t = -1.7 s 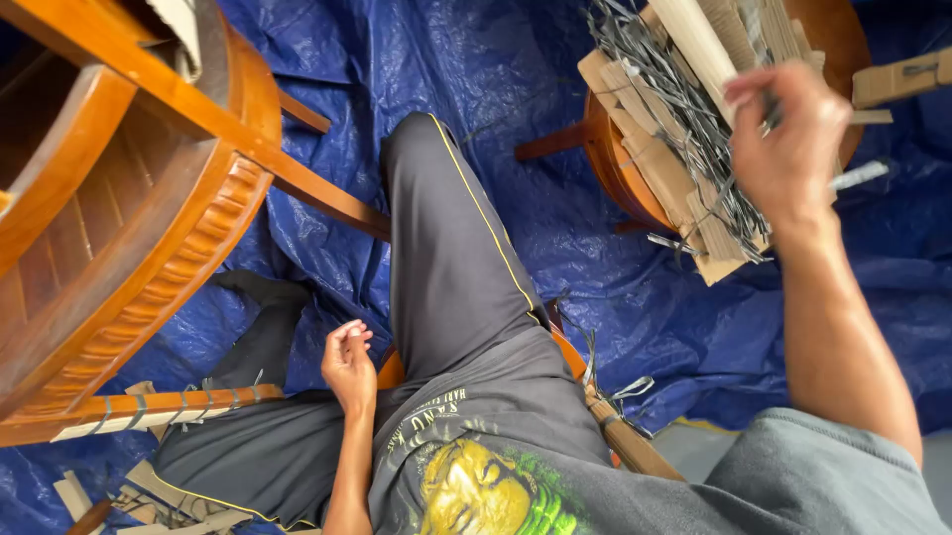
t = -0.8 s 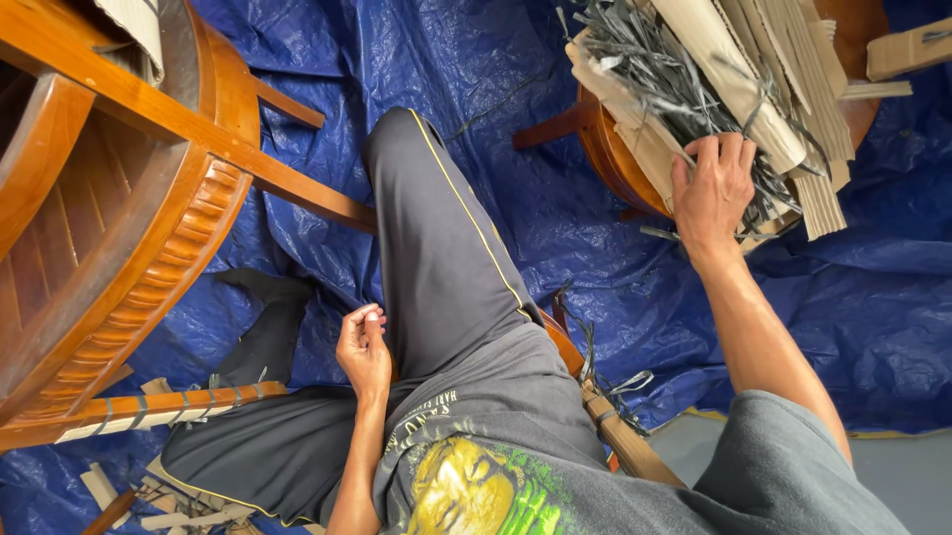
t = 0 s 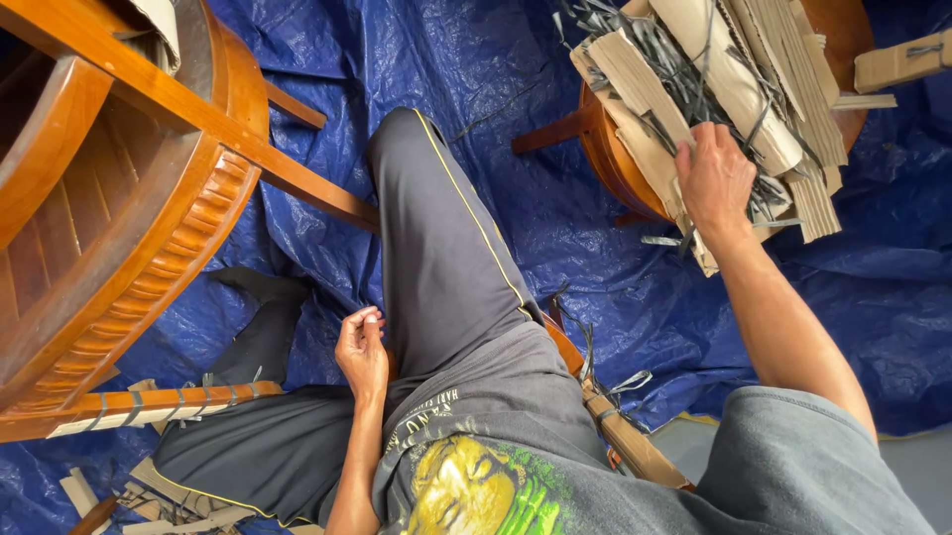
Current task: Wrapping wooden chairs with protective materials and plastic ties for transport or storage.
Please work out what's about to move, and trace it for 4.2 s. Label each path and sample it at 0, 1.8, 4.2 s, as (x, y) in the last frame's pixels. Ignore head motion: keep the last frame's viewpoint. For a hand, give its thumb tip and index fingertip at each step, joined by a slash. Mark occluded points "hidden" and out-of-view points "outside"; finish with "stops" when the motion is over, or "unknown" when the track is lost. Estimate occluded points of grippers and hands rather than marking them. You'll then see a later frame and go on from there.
notched corrugated cardboard strip: (666, 122) (827, 158) (421, 320)
dark plastic tie: (495, 110) (495, 110) (555, 78)
left hand: (372, 315)/(374, 309) (369, 305)/(374, 298) (465, 362)/(469, 368)
right hand: (681, 144)/(697, 137) outside (550, 89)/(550, 97)

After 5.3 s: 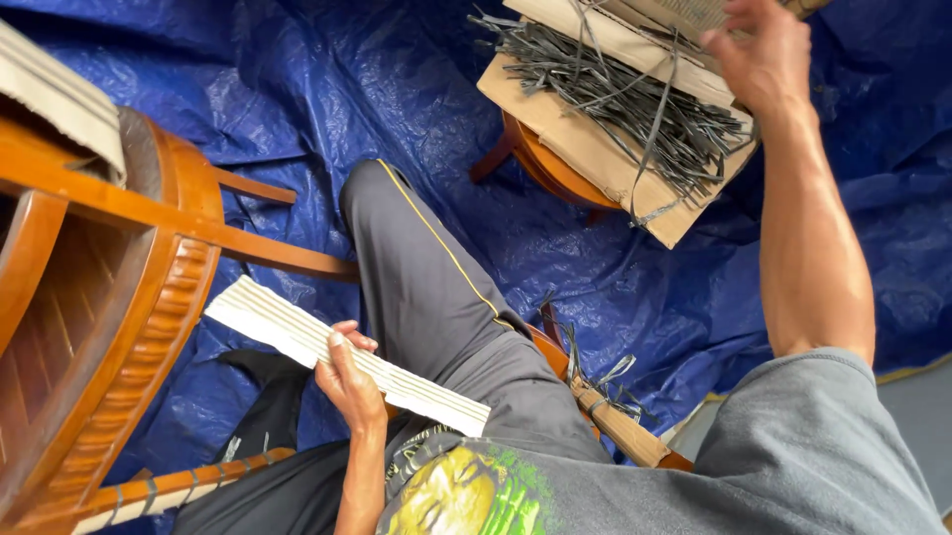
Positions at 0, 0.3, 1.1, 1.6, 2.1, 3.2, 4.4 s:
notched corrugated cardboard strip: (348, 358) (314, 379) (213, 393) (80, 282) (68, 264) (56, 270) (292, 283)
dark plastic tie: hidden hidden (271, 242) (96, 89) (125, 110) (147, 80) (532, 221)
left hand: (332, 337)/(354, 326) (270, 377)/(310, 344) (226, 380)/(223, 368) (101, 293)/(115, 283) (99, 286)/(118, 291) (72, 285)/(26, 289) (235, 327)/(231, 323)
right hand: (704, 41)/(727, 7) outside (304, 335)/(298, 322) (118, 185)/(105, 169) (111, 180)/(67, 172) (139, 184)/(93, 133) (516, 160)/(491, 155)

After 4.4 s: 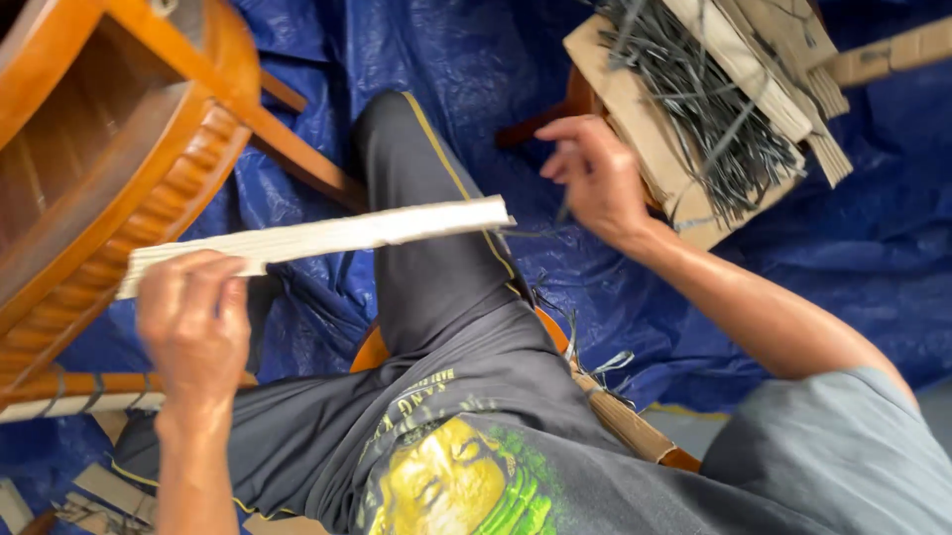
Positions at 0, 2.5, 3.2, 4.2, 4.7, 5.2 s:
notched corrugated cardboard strip: (315, 238) (687, 42) stops
pale folded cardboard strip with wide ends: hidden hidden (481, 128) (351, 225) (315, 250) (281, 106)
dark plastic tie: (562, 211) hidden (608, 24) (555, 146) (392, 160) (324, 70)
left hand: (237, 279)/(238, 274) (682, 76)/(699, 38) (453, 123)/(465, 120) (326, 217)/(339, 207) (279, 268)/(307, 218) (336, 252)/(312, 228)
right hand: (567, 147)/(547, 137) (876, 131)/(867, 130) (574, 94)/(557, 94) (538, 214)/(527, 206) (412, 247)/(401, 233) (332, 162)/(337, 163)

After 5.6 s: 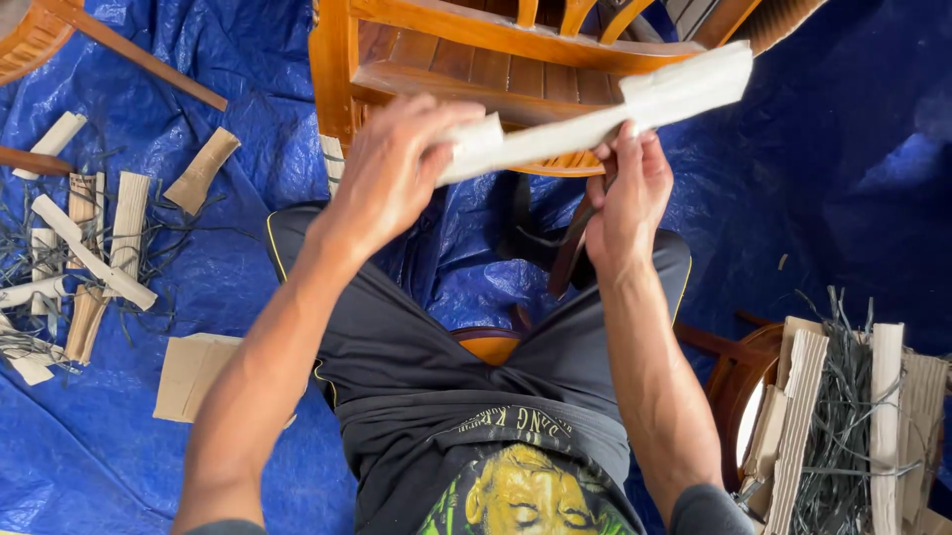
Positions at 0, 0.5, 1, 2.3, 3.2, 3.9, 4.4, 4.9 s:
pale folded cardboard strip with wide ends: (558, 137) (560, 94) (568, 102) (578, 119) (601, 120) (557, 75) (559, 78) (568, 73)
dark plastic tie: (616, 205) (581, 195) (580, 202) (585, 204) (588, 206) (632, 146) (668, 96) (680, 92)
left hand: (454, 151)/(476, 110) (522, 53)/(524, 10) (535, 72)/(547, 14) (561, 91)/(576, 11) (599, 100)/(628, 28) (533, 84)/(530, 18) (527, 75)/(532, 22) (569, 104)/(559, 40)
right hand: (633, 125)/(622, 137) (639, 97)/(627, 114) (642, 107)/(630, 122) (649, 115)/(637, 127) (656, 121)/(642, 130) (634, 85)/(624, 97) (636, 84)/(627, 99) (642, 82)/(634, 94)

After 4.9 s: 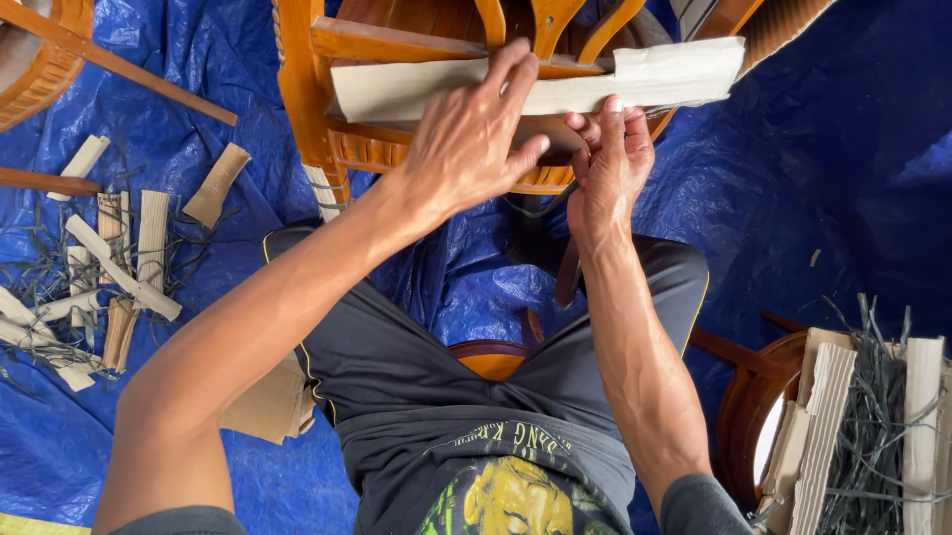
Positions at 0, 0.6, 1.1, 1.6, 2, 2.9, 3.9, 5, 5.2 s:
pale folded cardboard strip with wide ends: (541, 95) (547, 100) (552, 102) (550, 106) (537, 100) (554, 53) (529, 70) stops
dark plastic tie: (657, 110) (658, 113) (655, 115) (652, 116) (650, 117) (630, 171) (716, 21) (727, 11) (839, 166)
left hand: (537, 133)/(521, 71) (537, 115)/(546, 28) (542, 141)/(533, 90) (522, 103)/(507, 67) (480, 124)/(476, 37) (460, 77)/(464, 8) (470, 69)/(451, 38) (479, 84)/(454, 44) (476, 83)/(452, 50)
right hand: (618, 101)/(611, 113) (620, 101)/(614, 119) (619, 106)/(610, 118) (624, 111)/(617, 122) (617, 109)/(614, 123) (691, 65)/(673, 79) (620, 75)/(646, 45) (658, 74)/(676, 32) (708, 145)/(706, 121)

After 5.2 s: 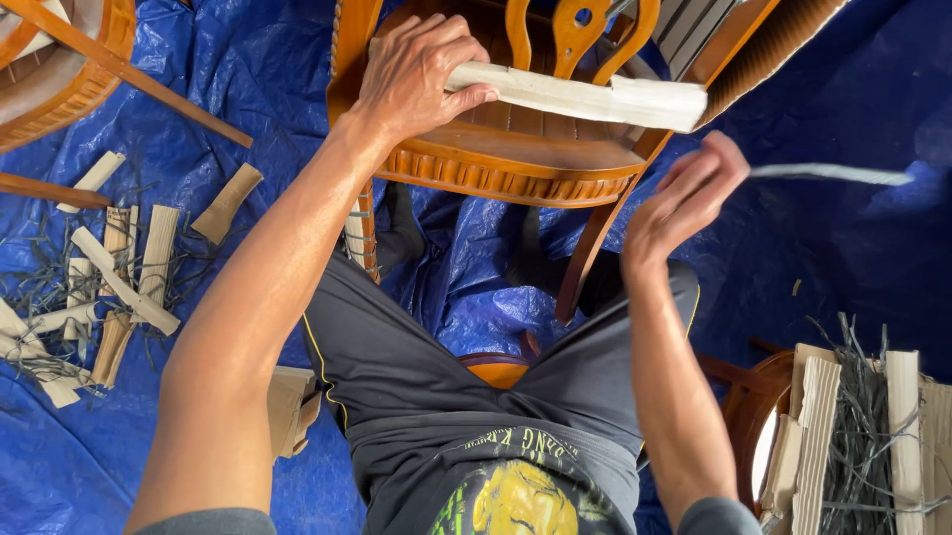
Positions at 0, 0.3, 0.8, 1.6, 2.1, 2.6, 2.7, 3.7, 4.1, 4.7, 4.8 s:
pale folded cardboard strip with wide ends: (538, 94) (545, 97) (537, 100) (527, 105) (530, 105) (533, 105) (535, 103) (528, 97) (586, 103) (526, 101) (518, 96)
dark plastic tie: (803, 172) (547, 145) (507, 179) (476, 224) (465, 201) (468, 185) (470, 183) (481, 65) (489, 81) (484, 87) (482, 87)
left hand: (496, 100)/(476, 71) (496, 100)/(476, 72) (490, 101)/(479, 72) (481, 103)/(472, 74) (481, 101)/(470, 73) (486, 70)/(471, 53) (488, 62)/(473, 65) (485, 78)/(462, 66) (470, 71)/(463, 60) (488, 76)/(480, 70) (484, 72)/(476, 65)
right hand: (695, 155)/(692, 136) (500, 211)/(499, 197) (454, 244)/(463, 222) (471, 140)/(469, 129) (485, 110)/(481, 105) (495, 88)/(479, 95) (492, 88)/(481, 93) (480, 100)/(462, 117) (509, 15)/(484, 33) unknown

